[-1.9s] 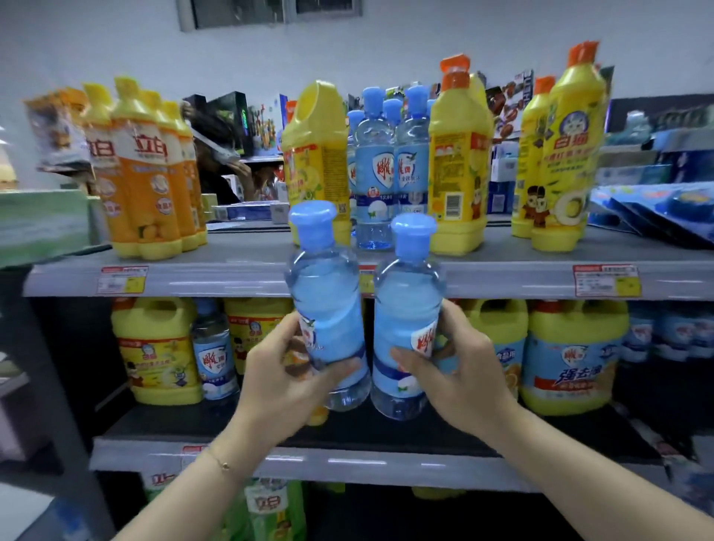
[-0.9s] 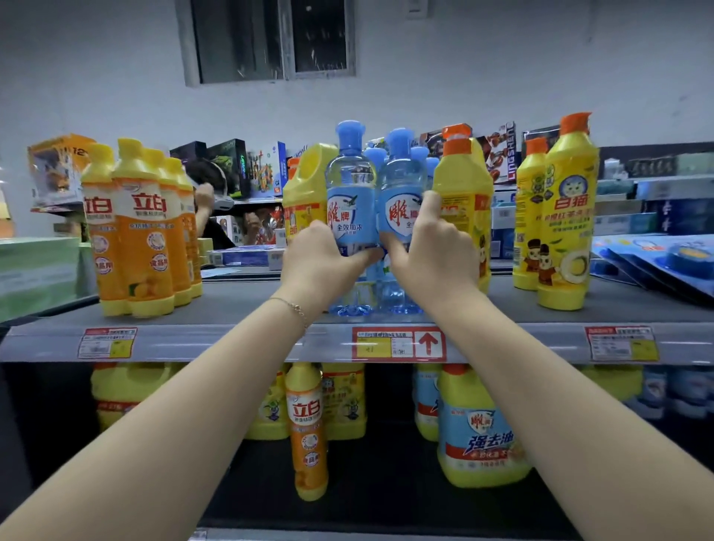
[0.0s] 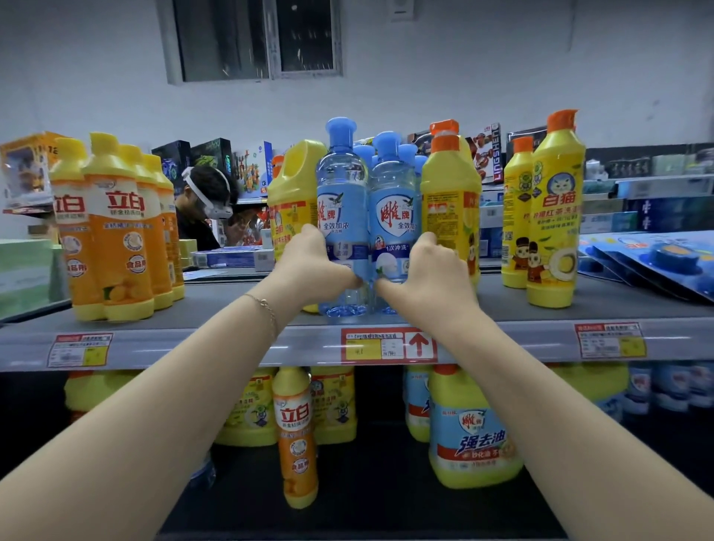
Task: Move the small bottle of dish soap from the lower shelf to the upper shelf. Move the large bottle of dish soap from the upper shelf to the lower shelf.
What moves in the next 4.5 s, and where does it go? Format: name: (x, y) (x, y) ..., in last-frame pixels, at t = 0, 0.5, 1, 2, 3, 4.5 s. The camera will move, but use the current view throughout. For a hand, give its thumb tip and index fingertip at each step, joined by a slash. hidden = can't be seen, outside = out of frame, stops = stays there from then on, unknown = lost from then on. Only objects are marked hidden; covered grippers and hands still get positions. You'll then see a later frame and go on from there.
small blue dish soap bottle: (343, 220) (342, 215) (346, 224) (256, 287) stops
small blue dish soap bottle: (393, 223) (394, 219) (400, 241) stops
large yellow pump jug with red-striped label: (451, 206) (451, 206) (451, 206) (505, 209) (511, 206) (102, 471)
left hand: (367, 279)/(336, 243) (363, 271)/(323, 234) (386, 273)/(322, 243) (503, 281)/(435, 229) (503, 280)/(477, 240) (69, 534)/(72, 486)
right hand: (373, 272)/(412, 251) (376, 279)/(414, 244) (431, 254)/(461, 233) (434, 237)/(486, 207) (523, 204)/(507, 220) (123, 521)/(156, 456)

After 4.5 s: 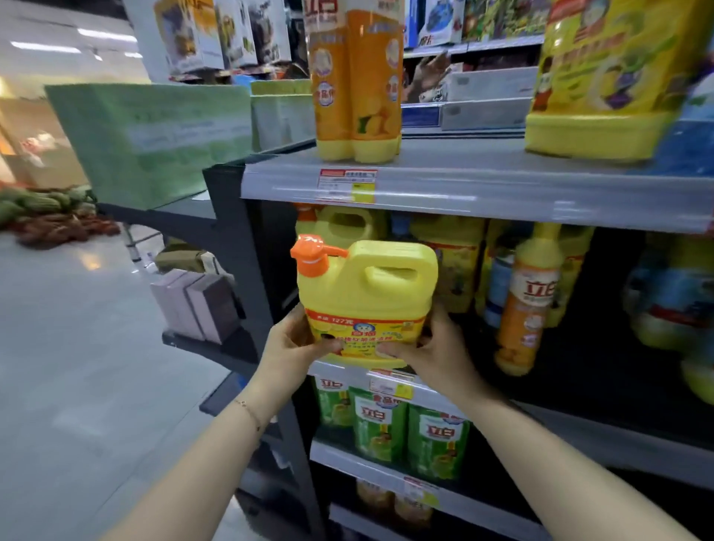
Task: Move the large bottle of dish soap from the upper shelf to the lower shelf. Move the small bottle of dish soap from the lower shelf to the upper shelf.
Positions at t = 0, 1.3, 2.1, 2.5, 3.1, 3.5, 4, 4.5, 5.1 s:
large yellow pump jug with red-striped label: (366, 303) (331, 279) stops
small blue dish soap bottle: hidden (395, 271) (433, 271) (466, 275) (465, 284) (477, 300) (695, 160) outside outside
small blue dish soap bottle: (501, 279) (501, 279) (501, 279) (501, 279) (512, 290) (541, 319) outside hidden outside
slim orange dish soap bottle: (528, 301) (528, 282) (588, 299) (598, 327) stops
left hand: (340, 345)/(334, 310) (415, 328)/(399, 292) (450, 305)/(415, 290) (480, 308)/(450, 292) (476, 334)/(464, 299) (488, 354)/(478, 305) outside/(701, 195) outside outside
right hand: (378, 346)/(401, 301) (464, 322)/(499, 309) (556, 322)/(597, 299) (519, 330)/(532, 307) (482, 318)/(513, 282) (491, 348)/(525, 304) outside unknown

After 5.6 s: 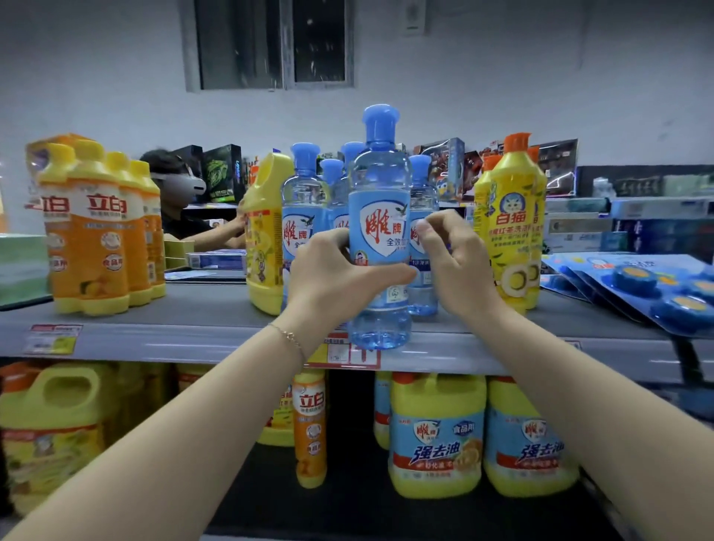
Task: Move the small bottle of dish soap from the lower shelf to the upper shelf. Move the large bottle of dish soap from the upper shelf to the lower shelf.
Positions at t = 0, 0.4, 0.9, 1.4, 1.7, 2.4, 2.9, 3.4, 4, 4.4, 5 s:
small blue dish soap bottle: (379, 229) (415, 208) (414, 232) (408, 236) stops
large yellow pump jug with red-striped label: (263, 234) (263, 234) (263, 234) (263, 234) (263, 234) (263, 235) (239, 236) (188, 226) (88, 263) (130, 426) (195, 430)
left hand: (419, 266)/(389, 251) (463, 234)/(428, 231) (413, 269)/(401, 256) (361, 255)/(350, 252) (236, 257)/(227, 248) (229, 209)/(263, 236) (235, 255)/(244, 247) (180, 245)/(169, 224) (27, 309)/(68, 268) unknown
right hand: (421, 221)/(420, 230) (408, 284)/(421, 240) (410, 284)/(420, 269) (358, 288)/(370, 268) (243, 292)/(254, 279) (218, 300)/(236, 277) (230, 297)/(245, 261) (189, 258)/(224, 247) (62, 317)/(157, 266) (94, 505)/(187, 409) (196, 458)/(238, 414)

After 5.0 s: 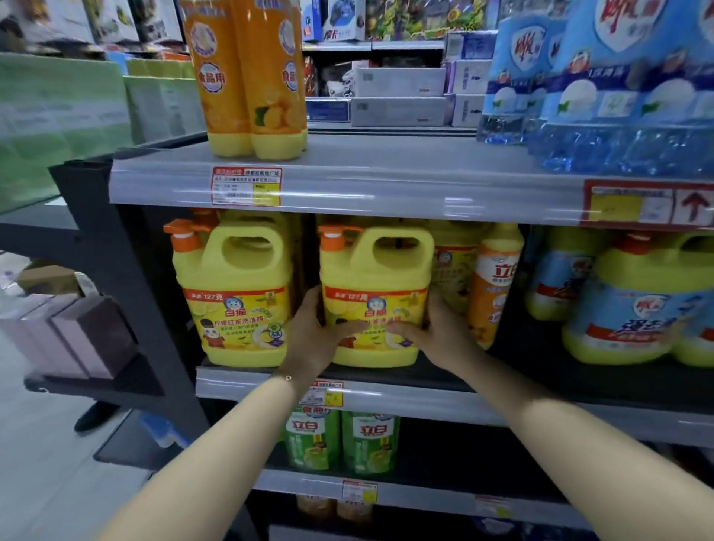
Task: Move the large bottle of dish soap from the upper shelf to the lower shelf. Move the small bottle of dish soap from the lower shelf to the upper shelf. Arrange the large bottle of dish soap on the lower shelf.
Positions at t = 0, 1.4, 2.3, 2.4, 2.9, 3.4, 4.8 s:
slim orange dish soap bottle: (492, 287) (483, 296) outside outside outside (192, 5) (218, 74)
large yellow pump jug with red-striped label: (375, 297) (358, 284) stops
left hand: (366, 321)/(335, 286) (500, 334)/(489, 292) (227, 18)/outside outside outside (238, 26)/(201, 14) (270, 340)/(224, 307)
right hand: (386, 323)/(409, 282) (516, 329)/(514, 296) (277, 109)/(289, 108) (275, 95)/(286, 91) (310, 110)/(319, 113) (284, 135)/(293, 136) (352, 308)/(380, 289)

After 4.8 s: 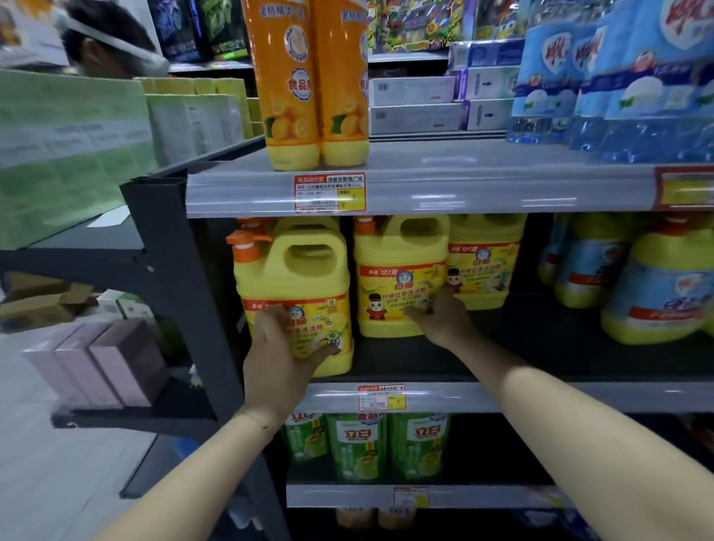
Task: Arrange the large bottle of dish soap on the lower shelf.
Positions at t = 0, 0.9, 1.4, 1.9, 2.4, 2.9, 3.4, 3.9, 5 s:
large yellow pump jug with red-striped label: (296, 303) (416, 306) (509, 285) (494, 272) (507, 277) stops
large yellow jug with blue label: (667, 284) (667, 284) (667, 284) (667, 284) (662, 281) (634, 278) (646, 278) stops
left hand: (334, 347)/(285, 317) (402, 336)/(371, 301) (484, 320)/(462, 297) (505, 315)/(504, 300) (694, 314)/(629, 276) (657, 305)/(599, 277) outside outside (637, 324)/(679, 278)
right hand: (404, 310)/(425, 290) (435, 312)/(438, 293) (510, 308)/(536, 274) (503, 293)/(516, 284) (670, 297)/(703, 273) (653, 295)/(680, 259) outside outside (686, 279)/(707, 275)

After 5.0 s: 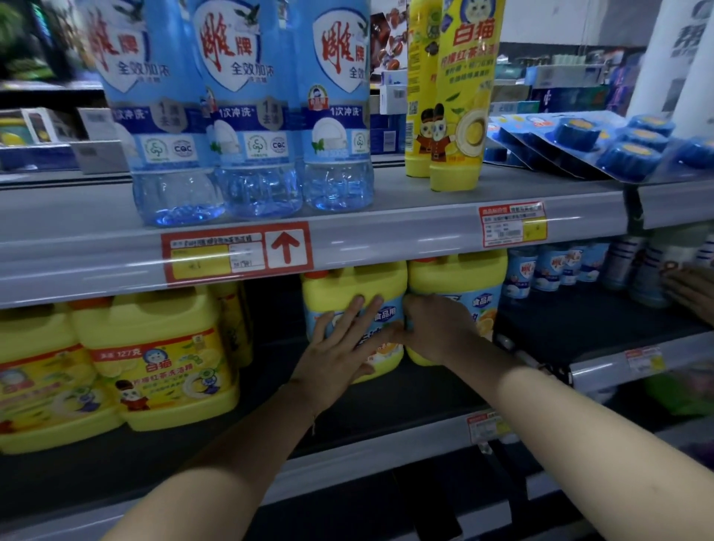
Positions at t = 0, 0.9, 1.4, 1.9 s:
large yellow jug with blue label: (463, 303) (441, 315) stops
left hand: (364, 370)/(384, 319) (239, 385)/(252, 333) (138, 414)/(122, 328) (99, 432)/(104, 364)
right hand: (381, 322)/(407, 312) (265, 362)/(282, 357) (143, 378)/(141, 355) (94, 402)/(94, 375)

